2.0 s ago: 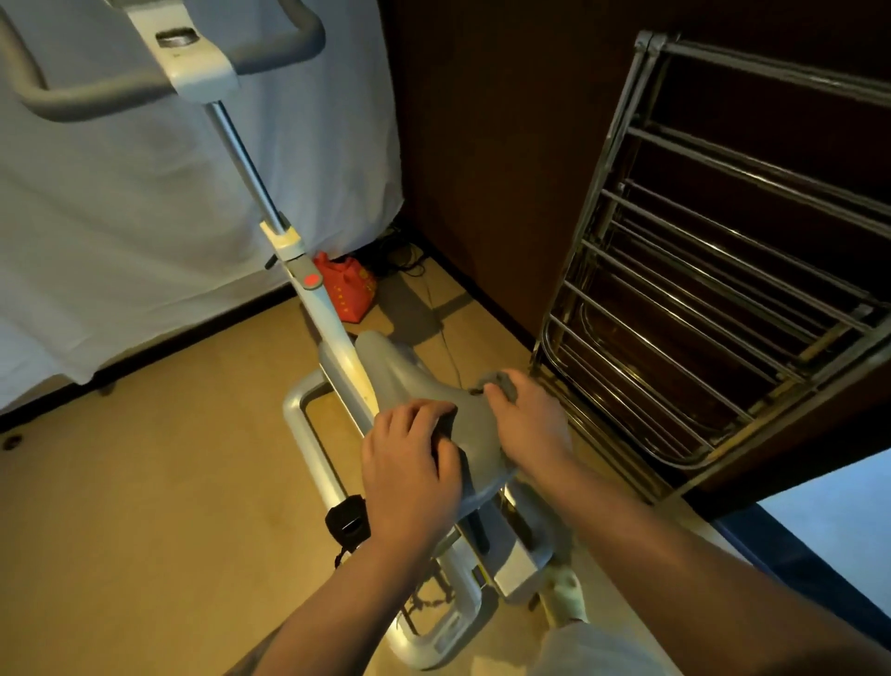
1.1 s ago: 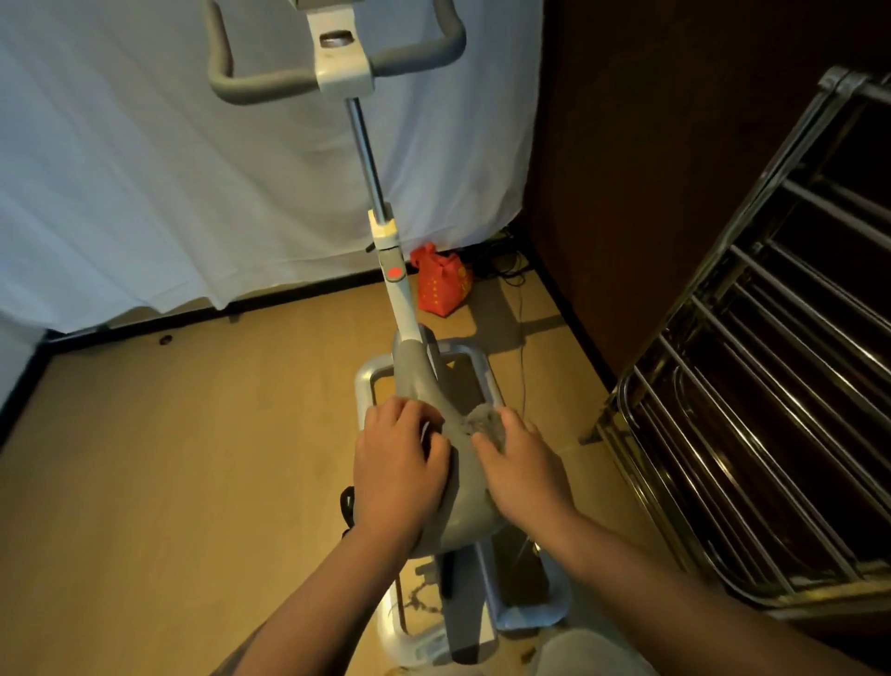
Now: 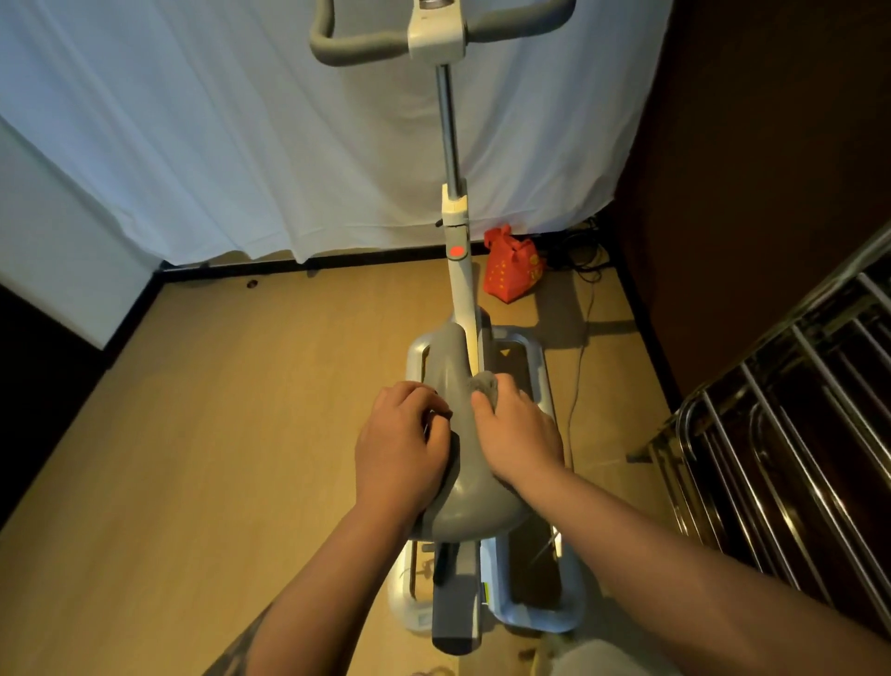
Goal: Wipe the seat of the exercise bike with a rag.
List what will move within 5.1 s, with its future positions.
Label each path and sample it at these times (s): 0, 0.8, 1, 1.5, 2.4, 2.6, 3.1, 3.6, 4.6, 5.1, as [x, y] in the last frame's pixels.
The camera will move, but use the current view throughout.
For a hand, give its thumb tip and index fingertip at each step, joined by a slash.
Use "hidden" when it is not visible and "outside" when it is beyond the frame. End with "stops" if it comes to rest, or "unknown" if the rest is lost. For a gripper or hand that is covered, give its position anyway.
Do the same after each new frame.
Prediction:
gray rag: [484, 386] [473, 432] [447, 457] [466, 447] [449, 381] [441, 397] [443, 422] [460, 447] [510, 437] [491, 395]
left hand: [438, 414]/[448, 414] [417, 467]/[446, 434] [416, 464]/[442, 431] [424, 451]/[448, 434] [427, 411]/[431, 380] [423, 411]/[431, 382] [408, 424]/[426, 406] [427, 425]/[442, 421] [441, 432]/[447, 417] [449, 395]/[441, 371]
right hand: [481, 387]/[488, 381] [476, 442]/[484, 405] [451, 480]/[457, 432] [455, 461]/[482, 422] [455, 390]/[453, 353] [442, 410]/[435, 373] [436, 438]/[432, 401] [453, 463]/[460, 416] [497, 446]/[516, 428] [484, 395]/[492, 404]

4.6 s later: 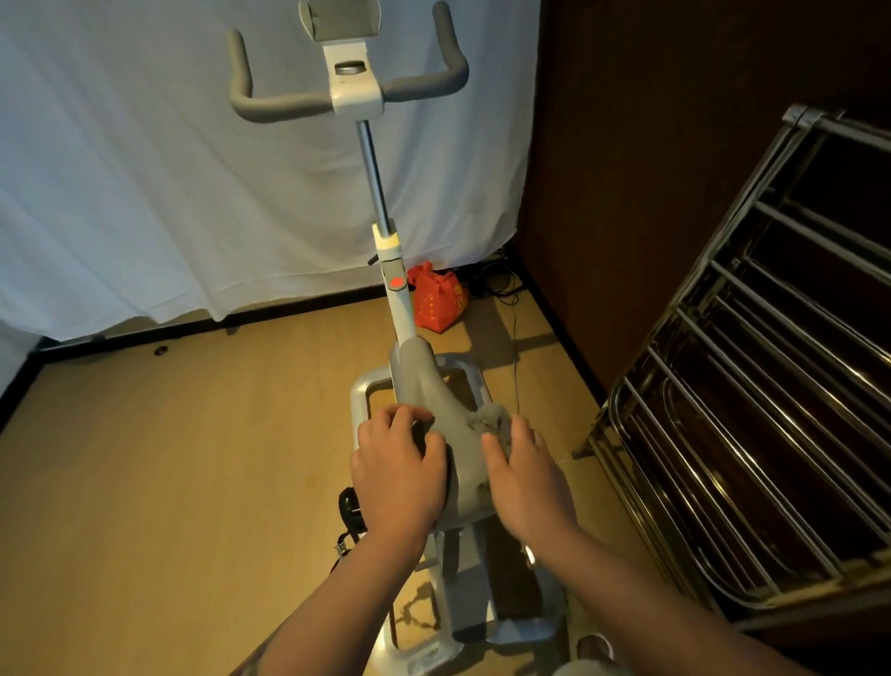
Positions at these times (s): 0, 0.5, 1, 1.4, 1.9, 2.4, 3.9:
gray rag: [491, 422] [463, 394] [435, 381] [412, 383] [407, 380] [404, 338] [403, 371]
left hand: [431, 429]/[433, 415] [429, 398]/[416, 378] [416, 386]/[408, 378] [393, 403]/[397, 401] [405, 398]/[405, 408] [411, 392]/[406, 400] [401, 423]/[403, 420]
right hand: [483, 430]/[493, 415] [460, 393]/[465, 403] [437, 383]/[435, 350] [415, 388]/[398, 372] [410, 386]/[394, 356] [406, 329]/[407, 327] [367, 380]/[391, 378]

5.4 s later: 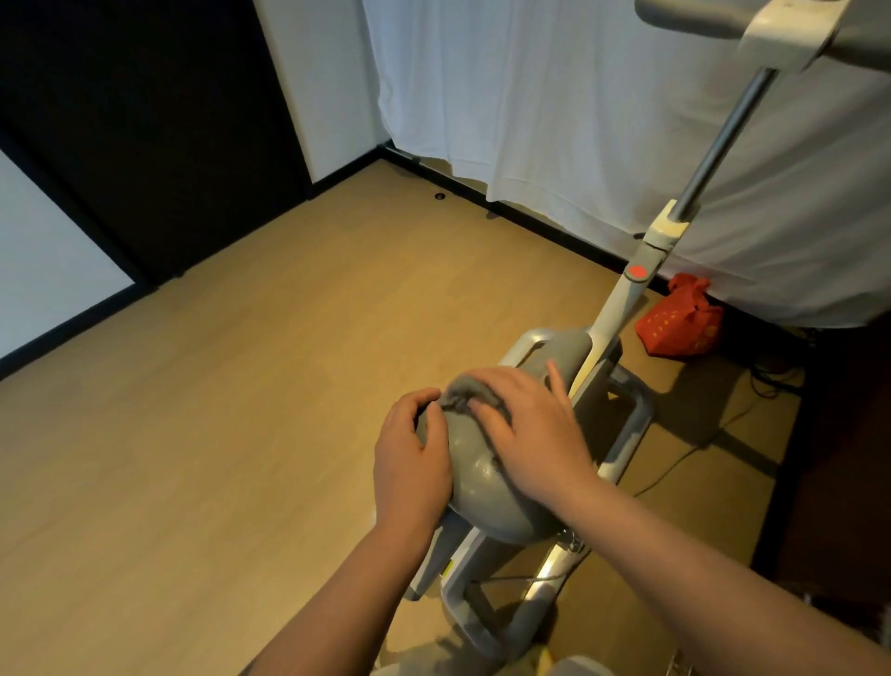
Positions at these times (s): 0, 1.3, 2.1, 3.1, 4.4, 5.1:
gray rag: [473, 392] [503, 436] [557, 475] [576, 514] [564, 414] [560, 367]
left hand: [433, 403]/[445, 389] [449, 411]/[479, 399] [473, 418]/[507, 416] [492, 418]/[522, 425] [513, 400]/[513, 378] [501, 396]/[506, 378]
right hand: [477, 391]/[463, 373] [488, 429]/[514, 419] [564, 450]/[577, 451] [591, 508]/[602, 509] [559, 393]/[562, 413] [546, 360]/[600, 347]

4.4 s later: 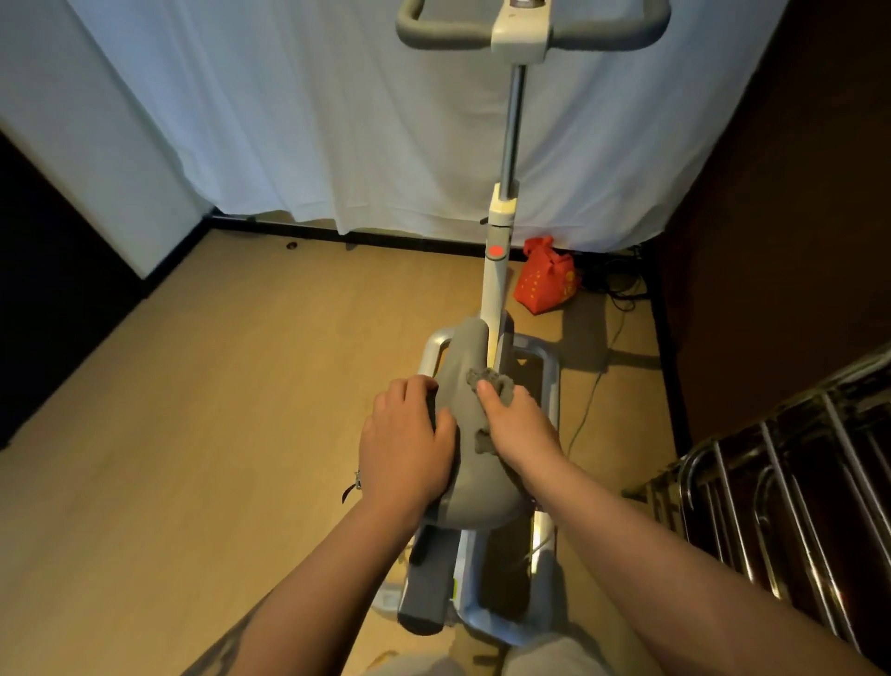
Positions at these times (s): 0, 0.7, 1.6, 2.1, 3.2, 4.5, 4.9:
gray rag: [491, 394] [471, 357] [438, 345] [416, 386] [372, 448] [358, 452] [358, 448]
left hand: [444, 403]/[437, 384] [433, 404]/[431, 387] [409, 423]/[415, 406] [412, 442]/[399, 415] [326, 444]/[356, 436] [335, 431]/[365, 443] [333, 433]/[366, 439]
right hand: [480, 379]/[489, 394] [457, 356]/[495, 326] [420, 355]/[427, 351] [395, 381]/[396, 384] [358, 440]/[345, 432] [345, 466]/[349, 438] [341, 474]/[356, 447]

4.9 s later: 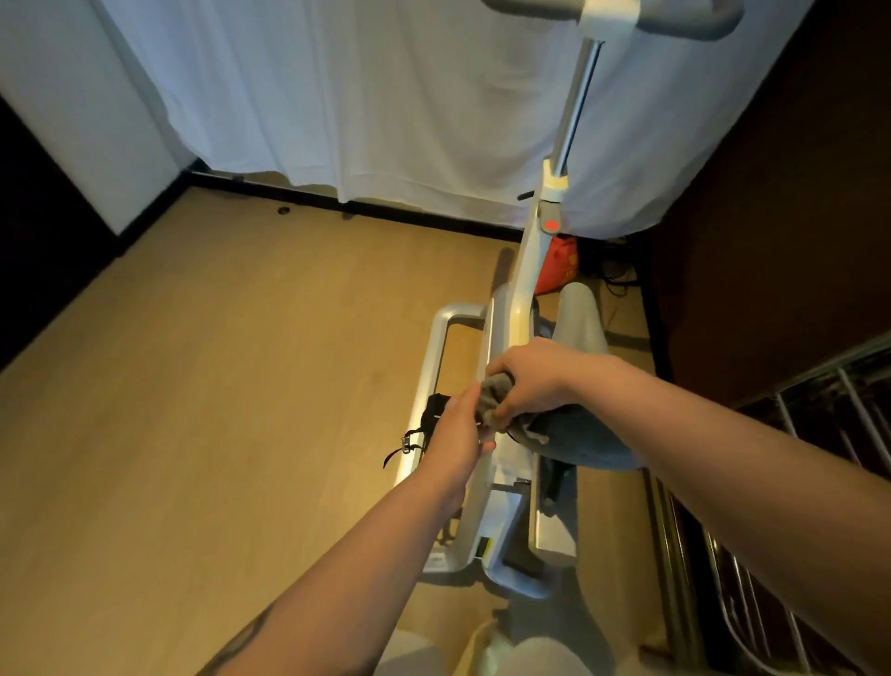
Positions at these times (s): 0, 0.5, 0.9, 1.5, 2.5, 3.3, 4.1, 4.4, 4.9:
gray rag: [497, 399] [495, 391] [489, 391] [503, 399] [503, 401] [597, 419] [593, 438] [622, 432] [656, 412]
left hand: [478, 383]/[498, 391] [481, 387]/[500, 394] [481, 392]/[503, 398] [493, 394]/[517, 402] [503, 396]/[501, 405] [548, 397]/[551, 372] [550, 393]/[577, 387] [579, 395]/[605, 387] [606, 374]/[625, 370]
right hand: [486, 423]/[490, 399] [484, 413]/[488, 401] [481, 409]/[487, 397] [493, 416]/[488, 394] [493, 406]/[498, 403] [595, 411]/[640, 413] [588, 418]/[643, 460] [602, 415]/[667, 455] [653, 397]/[679, 407]

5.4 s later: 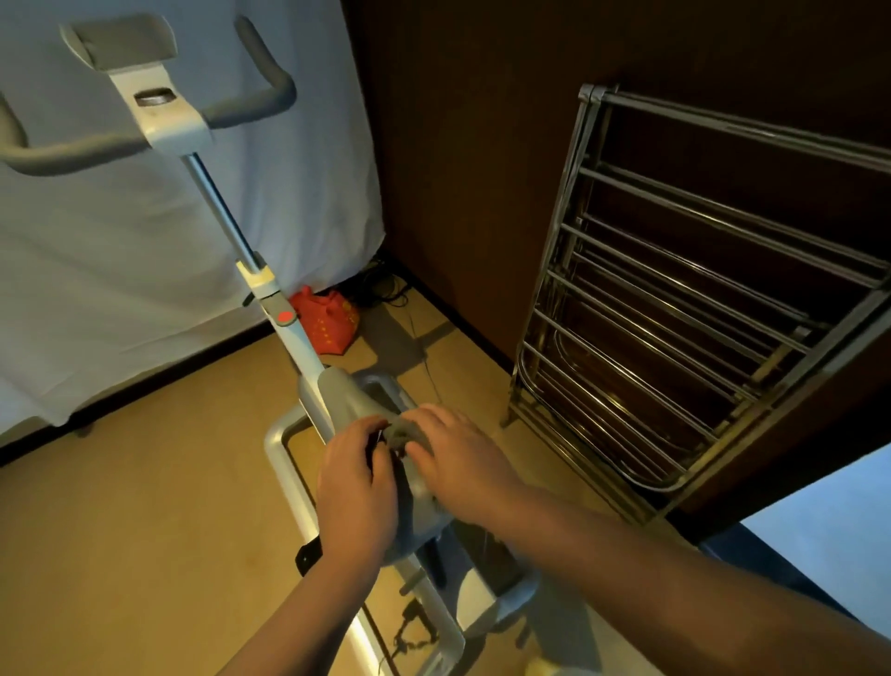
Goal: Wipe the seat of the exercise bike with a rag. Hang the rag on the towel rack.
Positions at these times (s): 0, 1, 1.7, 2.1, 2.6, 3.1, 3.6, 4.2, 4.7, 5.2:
gray rag: [405, 435] [383, 460] [471, 457] [594, 397] [702, 334] [675, 315] [691, 321] [689, 294] [705, 287] [707, 297]
left hand: [383, 440]/[394, 418] [369, 486]/[354, 447] [447, 382]/[435, 416] [564, 341]/[556, 374] [689, 300]/[682, 297] [659, 254]/[681, 257] [638, 281]/[643, 290] [644, 305]/[616, 312] [654, 316]/[606, 269] [651, 327]/[618, 281]
right hand: [408, 438]/[401, 409] [403, 461]/[387, 435] [468, 454]/[479, 423] [603, 327]/[599, 323] [699, 241]/[693, 241] [722, 224]/[714, 227] [727, 247]/[699, 258] [740, 263]/[725, 237] [755, 265]/[758, 209] [741, 278]/[739, 221]

